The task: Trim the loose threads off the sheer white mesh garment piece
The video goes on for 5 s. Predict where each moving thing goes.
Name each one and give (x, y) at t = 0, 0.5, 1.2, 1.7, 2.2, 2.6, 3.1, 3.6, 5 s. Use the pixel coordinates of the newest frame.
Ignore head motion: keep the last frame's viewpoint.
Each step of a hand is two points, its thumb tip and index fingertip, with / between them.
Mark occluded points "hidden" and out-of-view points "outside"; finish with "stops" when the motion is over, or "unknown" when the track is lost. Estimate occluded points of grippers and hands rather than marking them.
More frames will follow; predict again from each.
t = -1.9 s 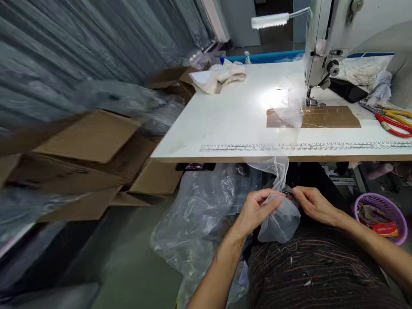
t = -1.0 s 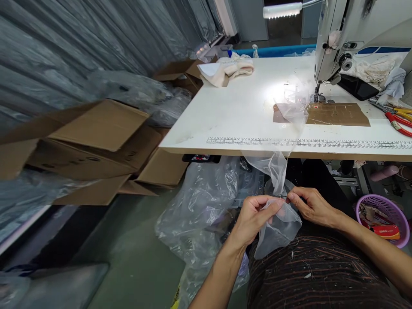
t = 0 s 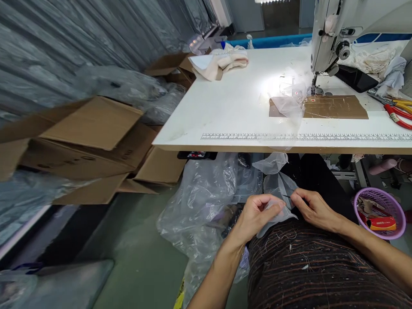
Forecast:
blue thread snips: (290, 198) (299, 179) (301, 181) (359, 131) (386, 120) (304, 182) (305, 190) (291, 180) (297, 188)
sheer white mesh piece: (277, 212) (278, 192) (281, 191) (314, 168) (342, 108) stops
bunch of white mesh pieces: hidden hidden hidden (279, 188) (284, 188) (284, 190) (283, 199) (282, 196) (276, 201)
left hand: (288, 205)/(287, 210) (275, 178)/(272, 178) (274, 180)/(270, 179) (271, 174)/(270, 173) (284, 164)/(278, 162) (285, 184)/(278, 189) (279, 190)/(290, 180) (284, 184)/(281, 189) (276, 180)/(271, 184)
right hand: (288, 197)/(295, 210) (290, 181)/(295, 187) (292, 182)/(297, 187) (339, 131)/(338, 142) (371, 119)/(363, 114) (289, 188)/(287, 172) (290, 194)/(291, 205) (293, 175)/(289, 191) (294, 178)/(287, 196)

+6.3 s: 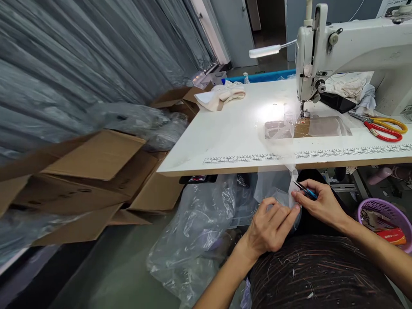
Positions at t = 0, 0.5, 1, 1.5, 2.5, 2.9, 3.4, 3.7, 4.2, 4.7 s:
blue thread snips: (306, 191) (340, 213) (333, 206) (341, 196) (330, 195) (318, 198) (316, 200) (319, 196) (314, 200) (325, 204)
bunch of white mesh pieces: (283, 206) (296, 229) (290, 212) (330, 220) (301, 212) stops
left hand: (291, 214)/(298, 208) (292, 202)/(296, 206) (322, 241)/(333, 230) (318, 199)/(337, 187) (318, 200)/(313, 201) (315, 199)/(311, 203) (313, 199)/(310, 205) (312, 200)/(309, 206) (312, 201)/(308, 207) (306, 211)/(312, 206)
right hand: (292, 192)/(294, 195) (316, 215)/(316, 208) (316, 213)/(315, 215) (331, 207)/(334, 216) (314, 203)/(317, 207) (320, 192)/(323, 212) (317, 197)/(325, 213) (324, 193)/(319, 206) (315, 198)/(323, 213) (311, 212)/(315, 212)

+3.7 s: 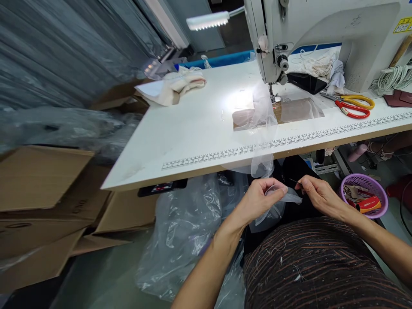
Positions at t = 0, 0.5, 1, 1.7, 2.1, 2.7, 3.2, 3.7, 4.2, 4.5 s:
blue thread snips: (296, 184) (292, 188) (301, 191) (306, 207) (280, 201) (271, 212) (269, 212) (292, 218) (287, 188) (276, 173)
bunch of white mesh pieces: (276, 204) (275, 204) (277, 203) (279, 213) (272, 215) (273, 228) (272, 232) (278, 240) (266, 209) (265, 210)
left hand: (289, 188)/(286, 195) (289, 190)/(286, 196) (283, 201)/(289, 194) (282, 204)/(270, 213) (273, 215)/(275, 216) (270, 217)/(276, 218) (271, 217)/(269, 228) (271, 241)/(275, 234) (252, 192)/(249, 188) (249, 170)/(253, 167)
right hand: (300, 179)/(298, 193) (291, 186)/(302, 199) (286, 202)/(294, 200) (293, 218)/(300, 216) (280, 193)/(282, 211) (268, 208)/(282, 221) (269, 210)/(283, 220) (278, 231)/(289, 230) (279, 189)/(285, 191) (265, 174)/(268, 169)

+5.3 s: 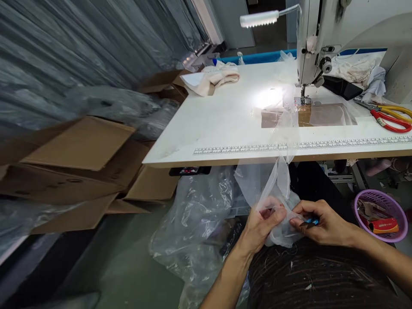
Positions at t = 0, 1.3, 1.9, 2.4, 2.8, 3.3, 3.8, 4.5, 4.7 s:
blue thread snips: (310, 221) (281, 210) (301, 196) (289, 188) (300, 221) (287, 200) (284, 200) (303, 202) (307, 199)
bunch of white mesh pieces: (282, 230) (270, 231) (279, 213) (276, 216) (276, 216) (278, 219) (279, 220) (280, 218) (282, 212)
left hand: (286, 211)/(284, 214) (283, 211)/(283, 219) (276, 200)/(277, 193) (255, 184)/(258, 177) (288, 199)/(290, 202) (284, 205)/(283, 203) (281, 204)/(282, 206) (283, 195)/(281, 193) (278, 190)/(269, 179)
right hand: (291, 223)/(293, 229) (279, 206)/(290, 219) (292, 198)/(297, 198) (273, 189)/(276, 192) (290, 229)/(295, 229) (288, 194)/(287, 209) (283, 196)/(284, 209) (291, 203)/(295, 208) (298, 200)/(300, 201)

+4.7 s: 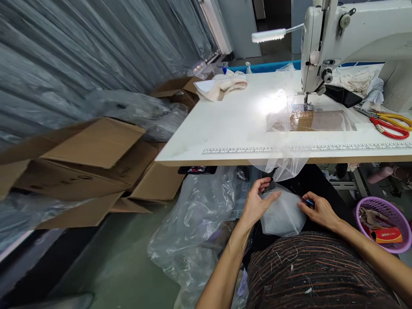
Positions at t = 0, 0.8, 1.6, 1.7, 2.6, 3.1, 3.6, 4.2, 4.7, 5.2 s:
blue thread snips: (308, 202) (326, 185) (305, 206) (309, 199) (299, 193) (300, 191) (300, 194) (301, 202) (302, 200) (299, 211)
chain of sheer mesh pieces: (284, 143) (266, 145) (270, 140) stops
left hand: (280, 191)/(272, 180) (241, 161)/(240, 161) (285, 201)/(289, 193) (282, 202)/(286, 200) (275, 218)/(279, 219) (276, 201)/(280, 199) (284, 203)/(283, 204) (278, 197)/(278, 200) (231, 196)/(228, 189) (282, 208)/(288, 200)
right hand: (299, 202)/(301, 203) (308, 182)/(310, 188) (296, 206)/(294, 210) (298, 199)/(298, 206) (288, 198)/(290, 198) (289, 193)/(291, 199) (290, 194)/(295, 203) (294, 209)/(292, 206) (292, 207)/(293, 206) (293, 215)/(288, 217)

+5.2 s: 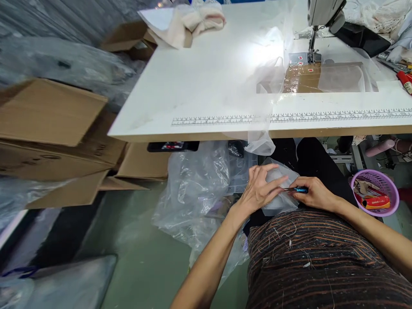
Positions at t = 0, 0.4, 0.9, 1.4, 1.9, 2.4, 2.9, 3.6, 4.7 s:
blue thread snips: (298, 190) (302, 168) (301, 175) (295, 171) (299, 166) (297, 168) (297, 169) (295, 163) (294, 161)
bunch of white mesh pieces: (280, 188) (281, 186) (283, 188) (281, 188) (284, 190) (283, 188) (281, 191) (280, 183) (285, 180)
left hand: (280, 186)/(286, 178) (276, 197)/(282, 198) (275, 192)/(280, 194) (273, 192)/(281, 184) (275, 194)/(282, 197) (275, 189)/(284, 193) (277, 173)/(286, 176) (284, 196)/(280, 176) (290, 180)/(276, 154)
right hand: (291, 193)/(286, 195) (292, 178)/(292, 171) (288, 181)/(295, 184) (288, 174)/(287, 174) (288, 170)/(289, 172) (288, 172)/(291, 174) (287, 170)/(288, 173) (288, 166)/(290, 162) (286, 159)/(294, 165)

